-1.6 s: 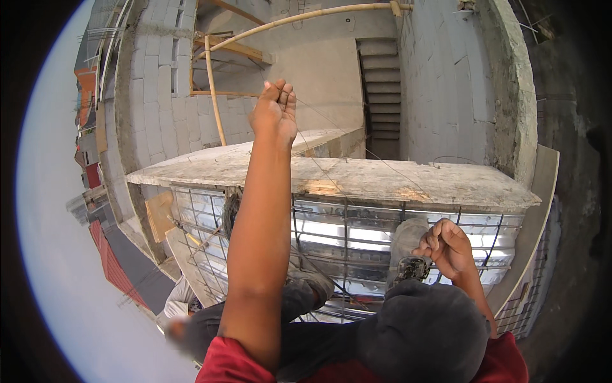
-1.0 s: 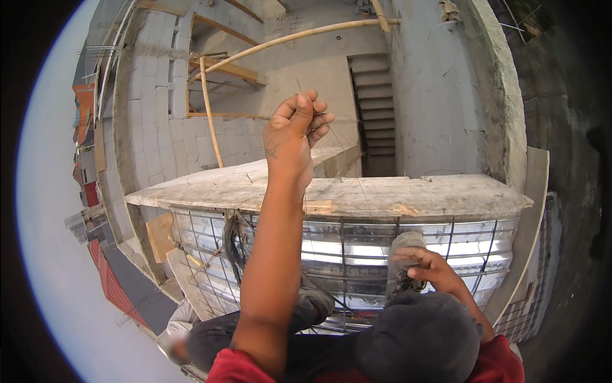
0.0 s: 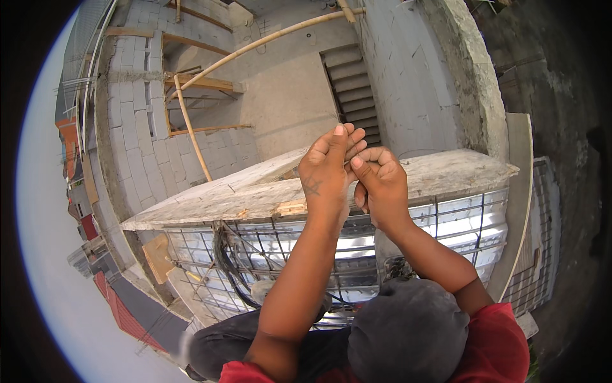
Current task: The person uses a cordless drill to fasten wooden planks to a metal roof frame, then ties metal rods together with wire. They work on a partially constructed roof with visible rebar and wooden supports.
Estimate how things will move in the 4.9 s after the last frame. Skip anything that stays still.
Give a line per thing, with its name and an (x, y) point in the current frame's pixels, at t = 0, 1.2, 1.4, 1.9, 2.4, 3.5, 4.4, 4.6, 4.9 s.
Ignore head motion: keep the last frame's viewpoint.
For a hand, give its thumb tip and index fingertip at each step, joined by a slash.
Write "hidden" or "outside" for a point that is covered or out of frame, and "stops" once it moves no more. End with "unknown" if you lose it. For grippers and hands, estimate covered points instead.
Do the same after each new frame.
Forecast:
thin metal tie wire: (350, 161) (279, 170) (284, 185) (287, 164) (292, 168) (345, 164) (348, 160) (349, 159) (308, 162)
left hand: (340, 126)/(349, 131) (184, 102)/(188, 96) (188, 109)/(190, 104) (211, 101)/(218, 101) (300, 119)/(301, 117) (352, 139)/(345, 138) (353, 140)/(345, 135) (352, 137)/(346, 133) (245, 91)/(248, 97)
right hand: (356, 157)/(357, 160) (364, 221)/(356, 233) (372, 229)/(381, 250) (381, 233)/(386, 249) (369, 215)/(379, 184) (342, 168)/(338, 175) (350, 165)/(343, 177) (352, 163)/(342, 177) (352, 205)/(347, 218)

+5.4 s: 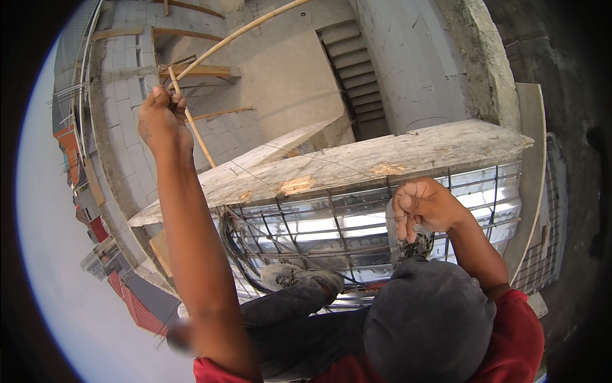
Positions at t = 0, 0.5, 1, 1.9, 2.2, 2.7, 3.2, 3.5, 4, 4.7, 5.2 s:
thin metal tie wire: (282, 158) (279, 183) (257, 177) (227, 157) (217, 168) (222, 193) (283, 179) (291, 173) (288, 170) (305, 144) (331, 119)
left hand: (156, 87)/(164, 86) (180, 100)/(185, 103) (164, 106)/(172, 104) (141, 149)/(149, 148) (142, 173)/(148, 176) (143, 180)/(148, 180) (137, 149)/(143, 147) (136, 129)/(142, 128) (139, 133)/(144, 131) (141, 125)/(147, 125) (309, 91)/(303, 81)
right hand: (399, 203)/(395, 216) (393, 253)/(392, 238) (322, 196)/(314, 152) (372, 155)/(384, 174) (351, 153)/(364, 171) (358, 183)/(351, 188) (407, 200)/(390, 195) (413, 202)/(396, 198) (405, 198)/(394, 197) (420, 186)/(409, 201) (409, 179)/(399, 189)

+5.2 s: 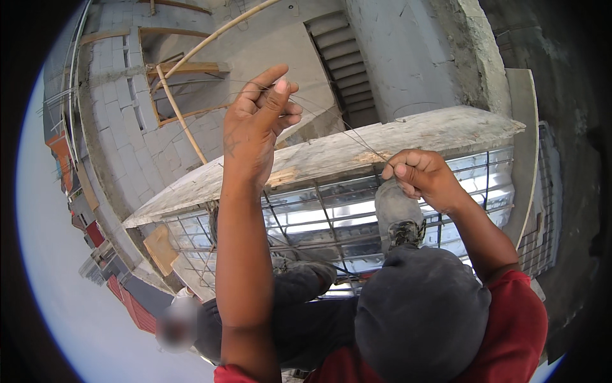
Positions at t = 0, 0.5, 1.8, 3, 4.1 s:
thin metal tie wire: (311, 107) (302, 83) (333, 141) (313, 145) (245, 150)
left hand: (285, 80)/(282, 71) (317, 95)/(321, 87) (317, 84)/(318, 101) (255, 71)/(272, 89) (158, 90)/(169, 90)
right hand: (394, 166)/(386, 176) (388, 180)/(383, 191) (359, 165)/(347, 177) (379, 193)/(385, 220) (361, 220)/(374, 220)

